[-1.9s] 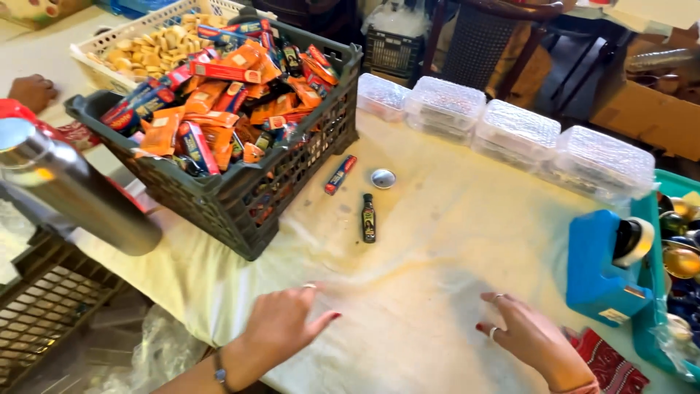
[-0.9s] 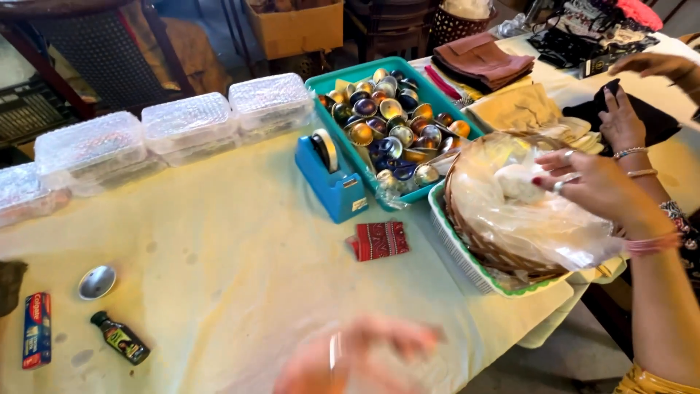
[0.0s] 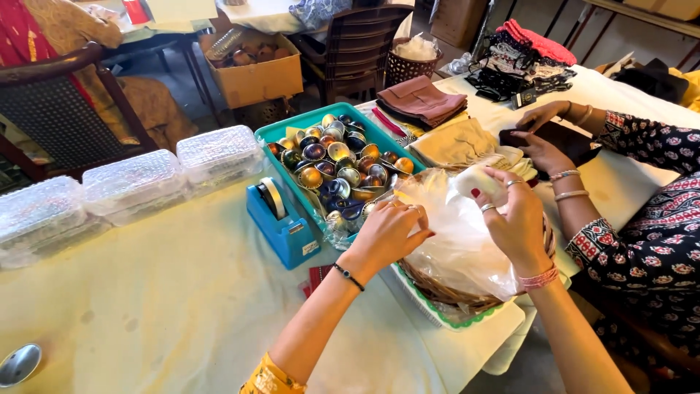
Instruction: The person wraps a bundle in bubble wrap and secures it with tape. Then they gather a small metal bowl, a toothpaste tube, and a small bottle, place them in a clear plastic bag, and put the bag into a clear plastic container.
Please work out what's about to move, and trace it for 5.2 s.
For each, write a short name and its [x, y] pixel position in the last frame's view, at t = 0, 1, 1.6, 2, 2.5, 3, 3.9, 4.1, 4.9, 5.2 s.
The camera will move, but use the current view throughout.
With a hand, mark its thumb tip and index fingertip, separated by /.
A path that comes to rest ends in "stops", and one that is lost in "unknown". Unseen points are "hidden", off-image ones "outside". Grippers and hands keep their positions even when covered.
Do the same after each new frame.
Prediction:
clear plastic bag: [421, 202] [362, 197] [419, 191] [415, 182] [163, 296] [161, 385] [167, 350] [157, 337] [144, 343] [145, 343]
white soap-like block: [479, 186] [461, 208] [516, 167] [464, 210] hidden hidden hidden hidden hidden hidden
left hand: [430, 234]/[422, 228] [363, 212]/[361, 204] [457, 212]/[447, 203] [425, 185]/[414, 206] [178, 316]/[165, 325] [105, 357]/[141, 338] [158, 342]/[149, 333] [131, 342]/[110, 343] [193, 347]/[144, 315] [54, 359]/[13, 380]
right hand: [477, 193]/[488, 170] [462, 220]/[464, 197] [518, 173]/[531, 158] [461, 225]/[470, 204] [358, 230]/[358, 199] [191, 310]/[189, 313] [189, 313]/[194, 319] [197, 307]/[194, 294] [185, 326]/[169, 296] [182, 327]/[167, 298]

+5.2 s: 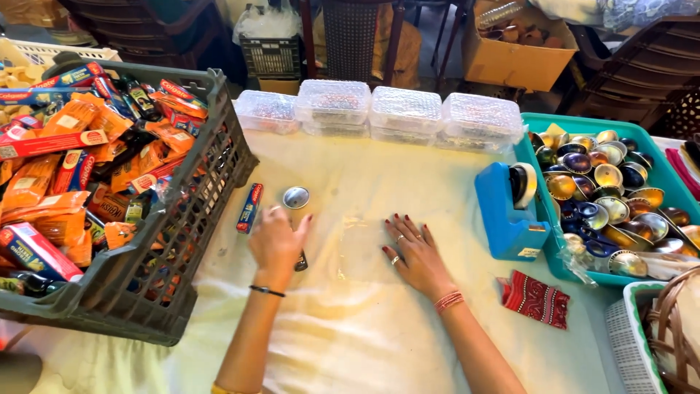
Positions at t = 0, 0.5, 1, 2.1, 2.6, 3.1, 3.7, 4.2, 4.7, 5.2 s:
small dark bottle: [299, 258] [390, 240] [439, 219] [441, 222] [442, 219] [442, 219] [433, 228] [412, 230] [393, 228] [391, 229]
left hand: [313, 218]/[288, 215] [393, 250]/[380, 232] [406, 251]/[399, 228] [425, 262]/[405, 222] [399, 249]/[397, 247] [398, 246]/[396, 239] [399, 240]/[384, 244] [408, 247]/[403, 244] [412, 249]/[409, 244] [427, 273]/[428, 260]
right hand: [389, 250]/[388, 221] [411, 227]/[403, 220] [466, 217]/[459, 218] [469, 215]/[463, 219] [470, 214]/[463, 218] [471, 215]/[463, 219] [459, 217]/[454, 220] [430, 221]/[432, 221] [427, 222]/[427, 221] [419, 230]/[419, 218]

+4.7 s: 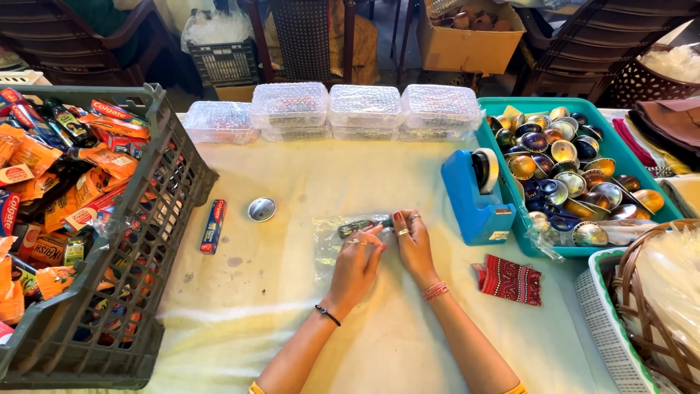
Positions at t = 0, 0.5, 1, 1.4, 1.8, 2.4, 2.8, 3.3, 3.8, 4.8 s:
small dark bottle: [361, 228] [357, 229] [362, 243] [367, 249] [358, 252] [338, 239] [338, 238] [337, 260] [336, 272] [336, 272]
red and blue toothpaste pack: [213, 227] [213, 227] [213, 227] [213, 227] [213, 227] [213, 227] [213, 227] [213, 227] [287, 223] [414, 218]
clear plastic bag: [350, 245] [350, 246] [368, 266] [373, 269] [373, 267] [366, 230] [352, 225] [369, 245] [371, 253] [371, 253]
left hand: [382, 247]/[378, 243] [399, 269]/[399, 256] [345, 237]/[346, 238] [365, 265]/[368, 265] [363, 268]/[366, 260] [355, 244]/[355, 230] [342, 226]/[343, 221] [359, 235]/[349, 235] [233, 211]/[214, 205] [372, 231]/[356, 216]
right hand: [395, 217]/[396, 216] [389, 226]/[387, 213] [391, 226]/[385, 219] [388, 226]/[384, 225] [389, 232]/[385, 233] [398, 239]/[386, 210] [380, 240]/[376, 238] [389, 231]/[389, 233] [399, 217]/[401, 216] [408, 205]/[401, 202]

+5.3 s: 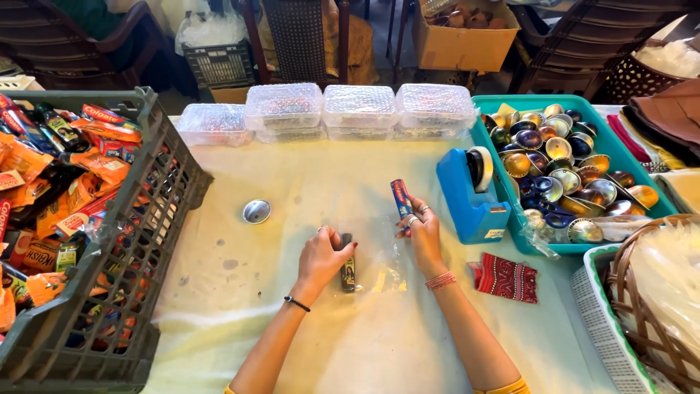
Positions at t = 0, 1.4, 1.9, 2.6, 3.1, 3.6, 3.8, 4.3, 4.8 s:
red and blue toothpaste pack: [402, 205] [405, 197] [399, 216] [373, 237] [355, 272] [352, 255] stops
small metal bowl: [256, 211] [256, 211] [256, 211] [256, 211] [256, 211] [260, 207] [272, 208] [401, 201] [376, 222]
clear plastic bag: [374, 256] [383, 266] [376, 265] [376, 272] [368, 269] [360, 266] [364, 265] [369, 271] [369, 273]
left hand: [356, 247]/[333, 245] [375, 248]/[380, 245] [371, 246]/[378, 241] [367, 239]/[375, 245] [366, 241]/[368, 240] [284, 216]/[264, 200] [287, 220]/[270, 203] [381, 254]/[345, 206] [382, 258]/[347, 208]
right hand: [407, 217]/[406, 196] [421, 201]/[434, 177] [416, 209]/[422, 181] [389, 219]/[389, 211] [380, 236]/[376, 238] [390, 232]/[381, 219] [393, 220]/[389, 208] [400, 209]/[408, 192] [384, 220]/[381, 208]

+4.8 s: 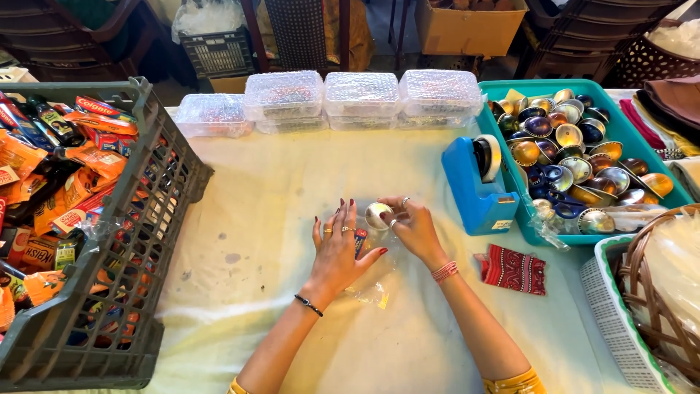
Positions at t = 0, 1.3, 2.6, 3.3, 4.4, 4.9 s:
small dark bottle: hidden [342, 268] [344, 241] [339, 242] [330, 262] [330, 262]
red and blue toothpaste pack: [359, 244] [351, 272] [355, 235] [354, 236] [345, 255] [345, 255]
small metal bowl: [378, 216] [385, 257] [381, 235] [375, 246] [367, 261] [367, 261]
clear plastic bag: [372, 268] [369, 270] [365, 228] [363, 230] [363, 247] [360, 248]
left hand: [385, 253]/[349, 202] [356, 233]/[347, 236] [341, 217]/[349, 212] [343, 219]/[352, 211] [334, 224]/[329, 205] [351, 244]/[349, 216]
right hand: [387, 214]/[384, 202] [384, 237]/[383, 228] [394, 212]/[387, 207] [383, 220]/[371, 216] [378, 218]/[382, 204] [375, 229]/[370, 223]

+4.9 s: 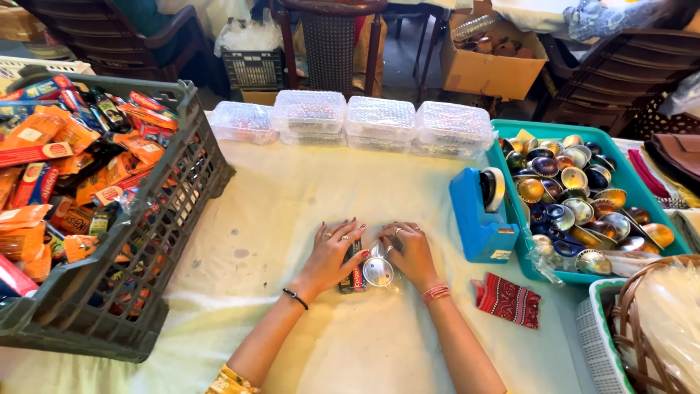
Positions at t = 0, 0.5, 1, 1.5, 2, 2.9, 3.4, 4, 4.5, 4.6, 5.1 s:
small dark bottle: [346, 276] [346, 276] [346, 276] [346, 276] [346, 276] [346, 276] [346, 276] [361, 254] [428, 228] [418, 255] [388, 308]
red and blue toothpaste pack: [358, 266] [358, 266] [358, 266] [358, 266] [358, 266] [358, 266] [358, 266] [375, 254] [445, 228] [435, 252] [384, 298]
small metal bowl: [377, 271] [377, 271] [377, 271] [377, 271] [377, 271] [377, 271] [377, 271] [390, 273] [468, 242] [459, 259] [417, 269]
clear plastic bag: [369, 259] [358, 258] [358, 258] [358, 258] [358, 258] [358, 258] [365, 269] [382, 255] [452, 227] [443, 249] [392, 288]
clear plastic container with hinged lid: hidden hidden outside outside outside [309, 254] [324, 233] [324, 233] [385, 263] [389, 276] [394, 275]
left hand: [362, 253]/[363, 227] outside/[179, 378] outside outside outside [316, 324]/[340, 305] [329, 282]/[333, 258] [332, 281]/[331, 267] [330, 295]/[341, 297] [334, 297]/[341, 300] [338, 301]/[341, 289]
right hand: [386, 241]/[381, 236] [381, 244]/[378, 242] [381, 244]/[376, 243] [381, 247]/[376, 244] [381, 244]/[375, 241] [381, 244]/[397, 228] [382, 242]/[389, 240] [399, 235]/[391, 226] [478, 217]/[461, 209] [474, 232]/[451, 221] [368, 275]/[357, 266]

